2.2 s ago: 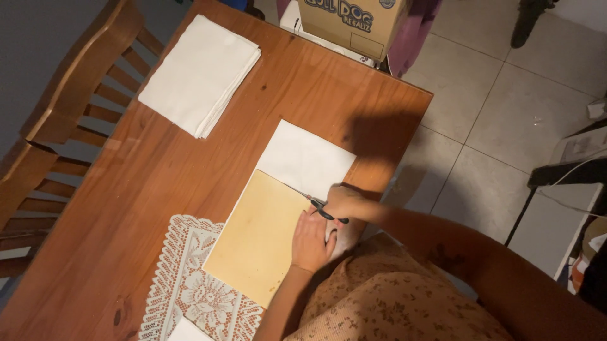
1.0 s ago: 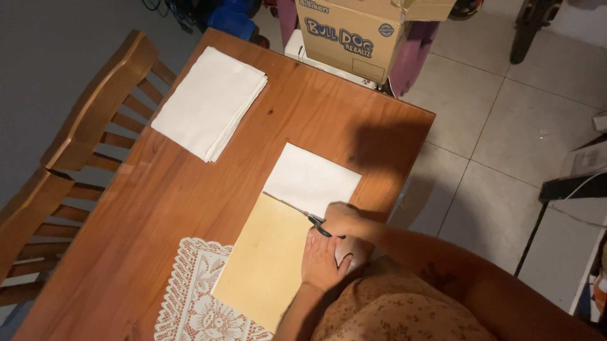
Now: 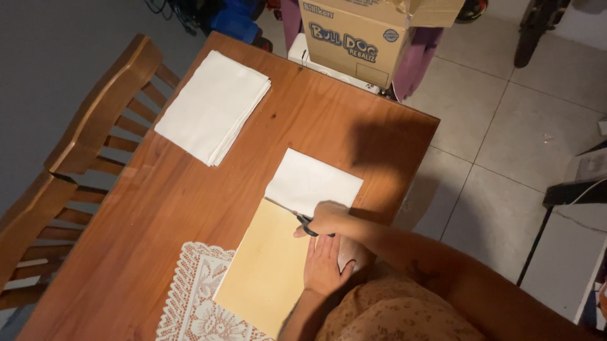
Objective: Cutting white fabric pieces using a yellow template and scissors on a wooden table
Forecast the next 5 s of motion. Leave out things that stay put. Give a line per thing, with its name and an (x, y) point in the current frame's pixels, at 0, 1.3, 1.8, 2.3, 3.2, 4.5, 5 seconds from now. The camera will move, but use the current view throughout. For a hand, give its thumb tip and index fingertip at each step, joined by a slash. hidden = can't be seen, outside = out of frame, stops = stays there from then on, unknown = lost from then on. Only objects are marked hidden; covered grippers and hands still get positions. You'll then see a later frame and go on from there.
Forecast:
black and orange scissors: (302, 219) (288, 210) (278, 207) (286, 190) (362, 140) stops
yellow template sheet: (264, 265) (264, 265) (264, 265) (264, 265) (286, 265) (172, 249) (172, 249)
left hand: (354, 262)/(337, 235) (355, 261)/(338, 231) (355, 262)/(337, 230) (340, 257)/(324, 230) (248, 267)/(241, 262) (310, 237)/(303, 230) (308, 206)/(309, 212)
right hand: (291, 236)/(322, 229) (286, 226)/(310, 230) (275, 224)/(302, 227) (284, 207)/(305, 203) (361, 157)/(368, 149) (317, 208)/(308, 200) (316, 206)/(316, 203)

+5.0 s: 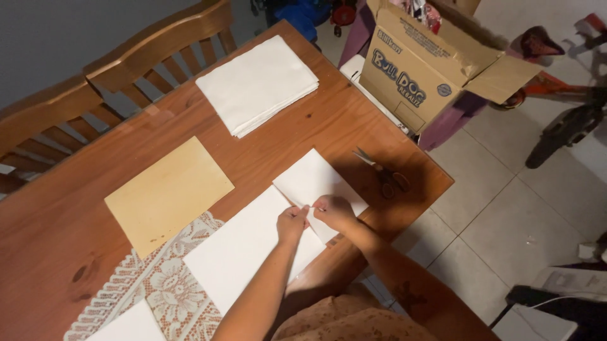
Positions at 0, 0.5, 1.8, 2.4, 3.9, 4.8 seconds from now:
black and orange scissors: (380, 170) (380, 170) (380, 170) (380, 170) (378, 169) (323, 322)
white fabric piece: (245, 248) (245, 248) (245, 254) (248, 255) (253, 254) (247, 263)
white fabric offcut: (319, 189) (292, 211) hidden hidden hidden hidden
left hand: (306, 207)/(304, 213) (280, 213)/(276, 207) (215, 296)/(206, 298) (218, 300)/(204, 306) (219, 314)/(220, 323) (234, 322)/(234, 324)
right hand: (315, 210)/(315, 208) (314, 220)/(310, 215) (309, 229)/(316, 227) (314, 233)/(319, 231) (388, 188)/(393, 171) (333, 340)/(324, 327)

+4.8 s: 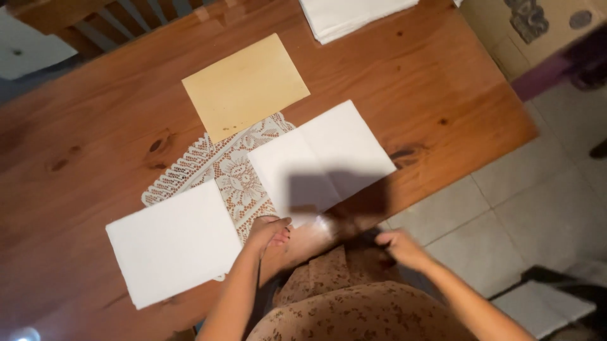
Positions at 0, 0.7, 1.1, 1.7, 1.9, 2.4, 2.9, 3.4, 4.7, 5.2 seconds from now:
black and orange scissors: (374, 237) (314, 265) (316, 267) (304, 253) (303, 252) (300, 250) (299, 245) (294, 236) (281, 221) (280, 218)
left hand: (291, 219)/(287, 223) (286, 222)/(283, 230) (285, 223)/(282, 230) (286, 226)/(283, 232) (286, 226)/(283, 231) (286, 228)/(284, 231) (286, 228)/(283, 232) (285, 228)/(283, 232) (279, 233)/(283, 231) (279, 236)/(282, 227)
right hand: (380, 254)/(371, 243) (302, 282)/(318, 293) (304, 280)/(318, 289) (290, 269)/(305, 282) (295, 264)/(301, 281) (298, 271)/(301, 276) (300, 255)/(296, 271) (289, 248)/(289, 259) (269, 238)/(278, 244) (274, 233)/(282, 242)

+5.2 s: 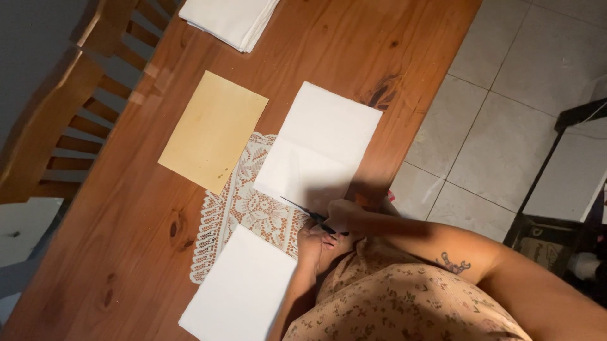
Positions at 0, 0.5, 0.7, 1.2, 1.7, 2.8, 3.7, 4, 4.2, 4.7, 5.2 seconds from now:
black and orange scissors: (313, 215) (305, 213) (304, 213) (295, 209) (288, 206) (274, 200) (269, 198) (291, 230) (325, 228) (512, 67) (466, 29)
thin white fabric strip: hidden hidden hidden hidden hidden hidden hidden (324, 246) (331, 243) outside (529, 56)
left hand: (324, 233)/(321, 224) (327, 231)/(329, 238) (328, 230)/(332, 235) (324, 231)/(331, 236) (324, 230)/(326, 232) (328, 222)/(330, 229) (323, 222)/(324, 226) (325, 254)/(332, 250) (331, 247)/(331, 255) (301, 212)/(288, 212) (296, 199)/(282, 205)
right hand: (317, 231)/(330, 234) (312, 229)/(323, 229) (309, 224)/(319, 225) (304, 223)/(317, 226) (291, 224)/(309, 225) (283, 214)/(298, 219) (282, 210)/(290, 212) (302, 231)/(303, 237) (336, 248)/(331, 239) (521, 96)/(544, 66) (471, 48)/(484, 33)

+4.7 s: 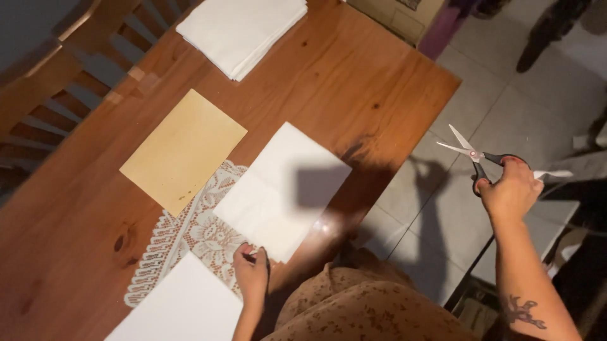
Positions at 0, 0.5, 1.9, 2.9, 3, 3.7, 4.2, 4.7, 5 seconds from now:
black and orange scissors: (476, 156) (445, 108) (383, 102) stops
white fabric piece: (180, 305) (180, 305) (180, 305) (180, 305) (180, 305) (180, 305) (180, 305) (179, 326) (185, 315)
thin white fabric strip: (554, 173) (494, 147) hidden hidden hidden hidden hidden hidden hidden
left hand: (259, 250)/(247, 245) (256, 236)/(241, 238) (268, 243)/(271, 259) (273, 245)/(267, 253) (273, 246)/(267, 253) (274, 250)/(267, 253) (292, 203)/(271, 191) outside outside
right hand: (480, 183)/(503, 162) (447, 127)/(460, 115) (336, 161)/(342, 162) (338, 163)/(340, 161) (338, 160)/(341, 159) (338, 158)/(342, 155) (301, 184)/(288, 162) (276, 225)/(271, 215) (230, 272)/(235, 265)

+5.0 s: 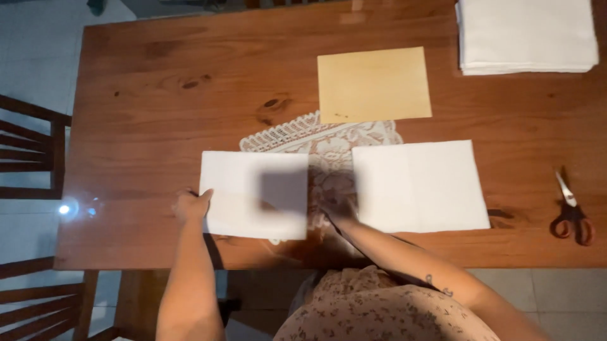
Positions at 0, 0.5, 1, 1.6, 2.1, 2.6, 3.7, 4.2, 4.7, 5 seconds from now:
white fabric piece: (420, 187) (420, 187) (420, 187) (420, 187) (420, 187) hidden (413, 190) (419, 192) (472, 157) (549, 32)
white fabric piece: (254, 194) (261, 194) (270, 190) (271, 191) (305, 187) (412, 188) (416, 189) (421, 192) (478, 156) (562, 27)
left hand: (213, 192)/(189, 192) (227, 183)/(219, 183) (237, 230)/(235, 214) (228, 196)/(218, 201) (264, 186)/(260, 174) (356, 188)/(349, 183) (370, 200)/(352, 189) (373, 188)/(354, 184) (429, 151)/(414, 136) (503, 26)/(487, 2)
right hand: (316, 201)/(321, 200) (305, 194)/(310, 195) (316, 230)/(317, 220) (317, 199)/(335, 191) (352, 182)/(354, 170) (459, 186)/(465, 181) (467, 187)/(471, 188) (470, 190)/(485, 186) (525, 150)/(532, 138) outside

